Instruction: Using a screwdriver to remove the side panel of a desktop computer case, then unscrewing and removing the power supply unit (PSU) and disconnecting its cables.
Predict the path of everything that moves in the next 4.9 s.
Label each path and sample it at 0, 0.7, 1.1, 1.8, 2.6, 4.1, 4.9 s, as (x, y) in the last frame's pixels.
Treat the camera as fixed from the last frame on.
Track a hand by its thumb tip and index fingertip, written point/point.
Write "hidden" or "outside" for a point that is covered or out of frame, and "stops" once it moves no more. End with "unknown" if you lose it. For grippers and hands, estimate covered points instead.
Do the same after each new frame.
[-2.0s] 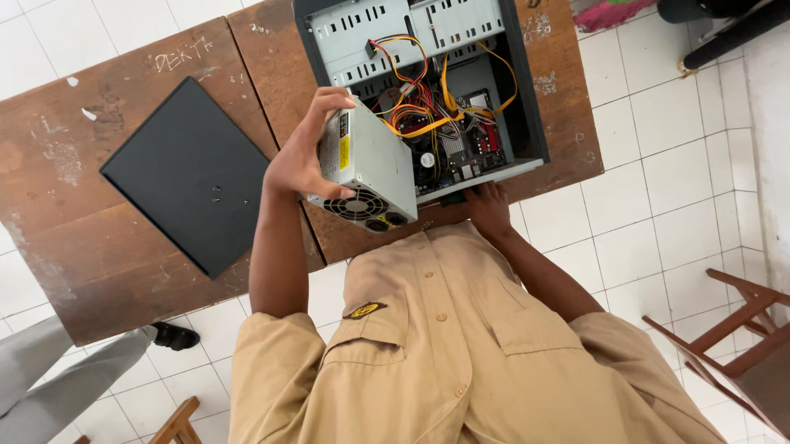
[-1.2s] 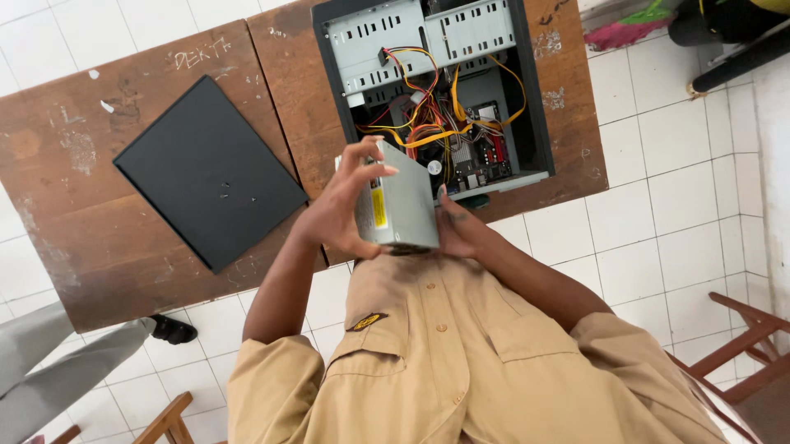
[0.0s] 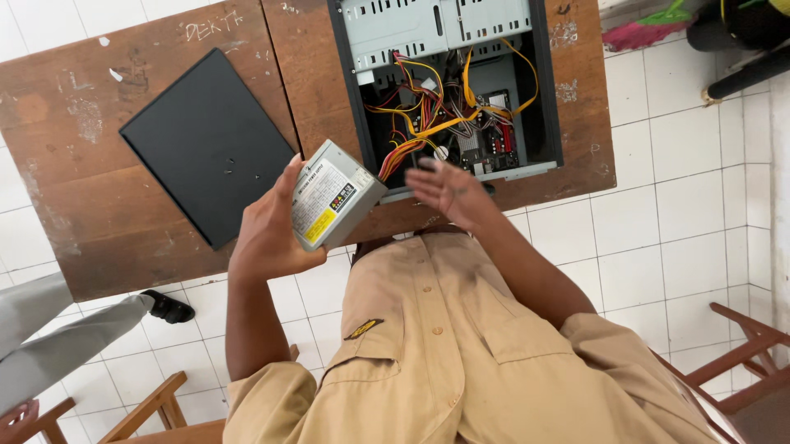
grey power supply unit with yellow label: (336, 197) (341, 176) (322, 152) (356, 143) (377, 189) (321, 147) (347, 145)
bundle of multicoloured power cables: (410, 142) (421, 133) (410, 127) (431, 126) (430, 145) (411, 132) (422, 125)
left hand: (322, 253)/(296, 166) (329, 233)/(296, 135) (302, 194)/(267, 77) (336, 178)/(330, 50) (357, 257)/(373, 154) (297, 178)/(266, 64) (340, 198)/(289, 86)
right hand: (435, 170)/(420, 167) (455, 135)/(446, 134) (431, 153)/(446, 87) (462, 133)/(457, 127) (445, 152)/(435, 144) (498, 106)/(492, 116) (465, 148)/(461, 145)

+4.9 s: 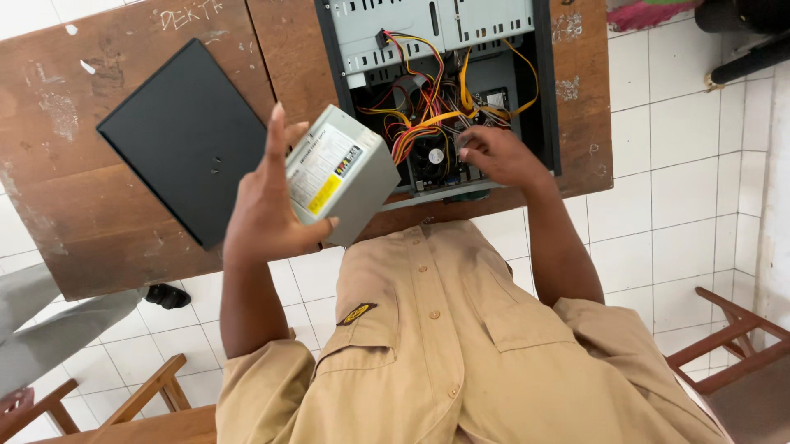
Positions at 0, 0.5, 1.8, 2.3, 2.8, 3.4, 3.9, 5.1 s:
grey power supply unit with yellow label: (339, 174) (353, 198) (302, 179) (298, 182) (299, 190) (300, 194) (300, 194) (303, 201)
bundle of multicoloured power cables: (417, 133) (413, 140) (398, 132) (395, 137) (396, 139) (393, 146) stops
left hand: (332, 225)/(276, 118) (346, 256)/(341, 182) (294, 221)/(225, 133) (292, 225)/(222, 135) (295, 240)/(228, 144) (296, 243)/(230, 151) (298, 244)/(236, 152) (303, 249)/(243, 156)
right hand: (462, 159)/(458, 153) (441, 148)/(439, 146) (439, 89)/(422, 85) (438, 104)/(440, 112) (424, 119)/(432, 118) (418, 118)/(417, 114) (422, 119)/(421, 110) (410, 130)/(410, 121)

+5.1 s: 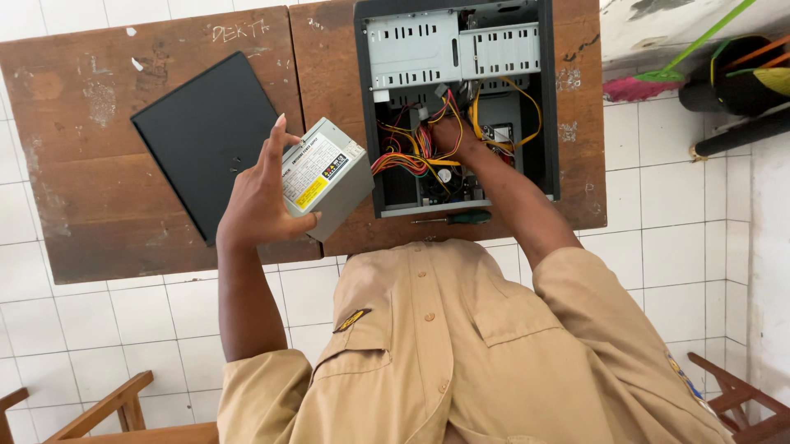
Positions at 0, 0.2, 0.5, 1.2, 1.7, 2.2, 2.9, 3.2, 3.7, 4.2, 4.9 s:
grey power supply unit with yellow label: (325, 178) (324, 178) (324, 184) (297, 223) (320, 185) (329, 155) (330, 140) (334, 135) (339, 148) (341, 164) (339, 186)
bundle of multicoloured power cables: (407, 158) (408, 159) (407, 162) (395, 199) (410, 175) (419, 155) (421, 165) (421, 171) (426, 166) (427, 175) (427, 175)
left hand: (316, 226)/(280, 125) (316, 227)/(280, 125) (313, 233)/(280, 128) (277, 265)/(227, 158) (290, 222)/(228, 108) (295, 189)/(221, 82) (299, 182)/(234, 66) (304, 179)/(244, 61) (317, 191)/(260, 79) (322, 211)/(266, 104) (324, 231)/(265, 131)
right hand: (424, 144)/(424, 137) (420, 131)/(420, 118) (427, 150)/(426, 142) (455, 125)/(450, 111) (444, 147)/(442, 148) (470, 153)/(472, 151) (457, 198)/(463, 194) (456, 205)/(465, 201) (429, 182)/(429, 182) (434, 198)/(431, 197) (434, 199)/(424, 197)

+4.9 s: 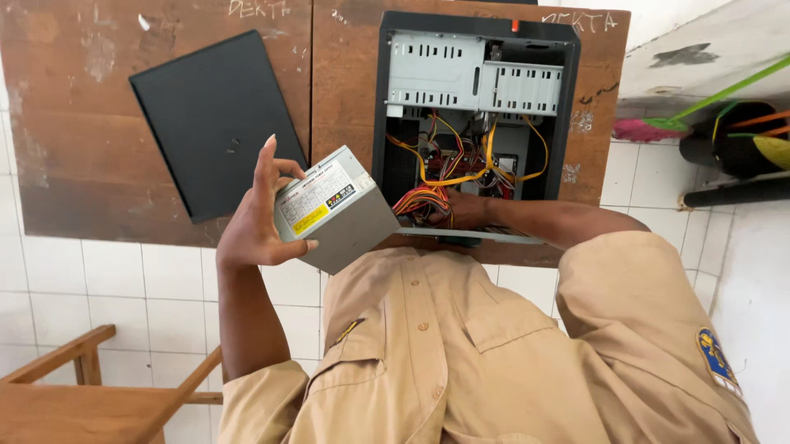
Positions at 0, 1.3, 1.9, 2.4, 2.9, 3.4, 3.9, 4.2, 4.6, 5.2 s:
grey power supply unit with yellow label: (334, 210) (352, 229) (347, 228) (337, 232) (329, 239) (329, 240) (317, 221) (309, 205) (313, 235) (307, 283)
left hand: (312, 249)/(267, 146) (332, 267)/(291, 165) (326, 266)/(284, 165) (317, 269)/(278, 170) (309, 278)/(276, 176) (309, 277)/(283, 173) (294, 253)/(253, 142) (282, 233)/(237, 115) (285, 274)/(262, 166) (284, 331)/(269, 260)
right hand: (427, 224)/(417, 220) (423, 235)/(402, 230) (416, 188)/(395, 194) (413, 229)/(388, 212) (410, 228)/(390, 215) (410, 231)/(393, 211) (413, 225)/(400, 221) (432, 228)/(427, 217) (433, 187)/(435, 207) (421, 196)/(415, 180)

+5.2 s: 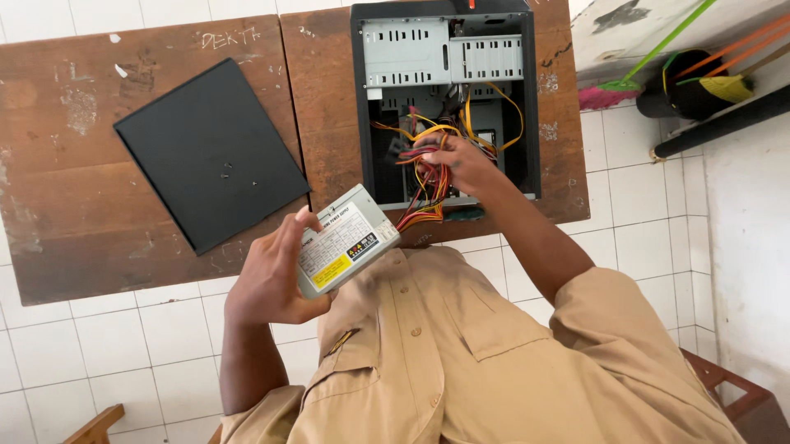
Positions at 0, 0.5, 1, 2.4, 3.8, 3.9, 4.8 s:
grey power supply unit with yellow label: (347, 241) (344, 253) (330, 268) (324, 280) (323, 274) (323, 273) (308, 236)
bundle of multicoloured power cables: (431, 173) (446, 202) (422, 213) (408, 204) (410, 205) (410, 205) (405, 202)
left hand: (331, 299)/(311, 215) (330, 305)/(299, 221) (314, 319)/(293, 236) (322, 334)/(272, 260) (308, 325)/(276, 244) (308, 325)/(277, 243) (285, 273)/(198, 195)
right hand: (426, 164)/(417, 152) (468, 205)/(454, 190) (461, 216)/(424, 216) (421, 156)/(437, 151) (490, 188)/(486, 189) (492, 189)/(490, 192) (526, 161)/(540, 106)

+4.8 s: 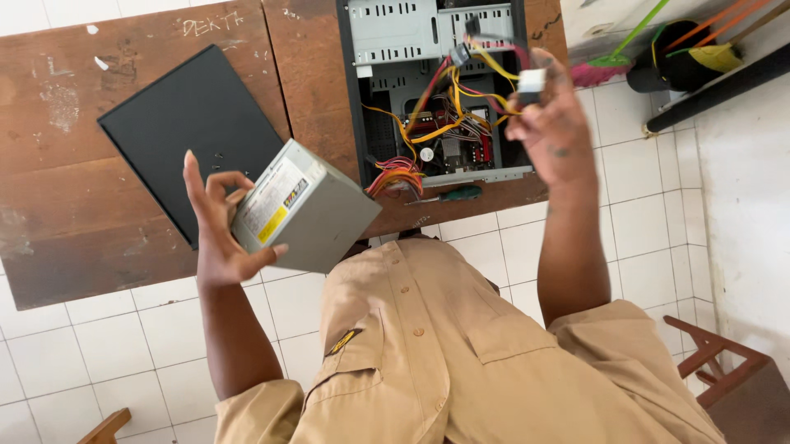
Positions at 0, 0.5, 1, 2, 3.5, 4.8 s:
grey power supply unit with yellow label: (304, 207) (323, 116) (381, 42) (503, 11) outside outside
bundle of multicoloured power cables: (401, 170) (413, 139) (429, 122) (448, 111) (463, 84) (460, 84)
left hand: (283, 247)/(187, 166) (307, 149)/(235, 3) (354, 61)/outside unknown
right hand: (522, 117)/(535, 60) (400, 160)/(399, 158) (457, 101)/(438, 53) (504, 58)/(485, 63) (513, 7)/(493, 34) (433, 130)/(433, 143)

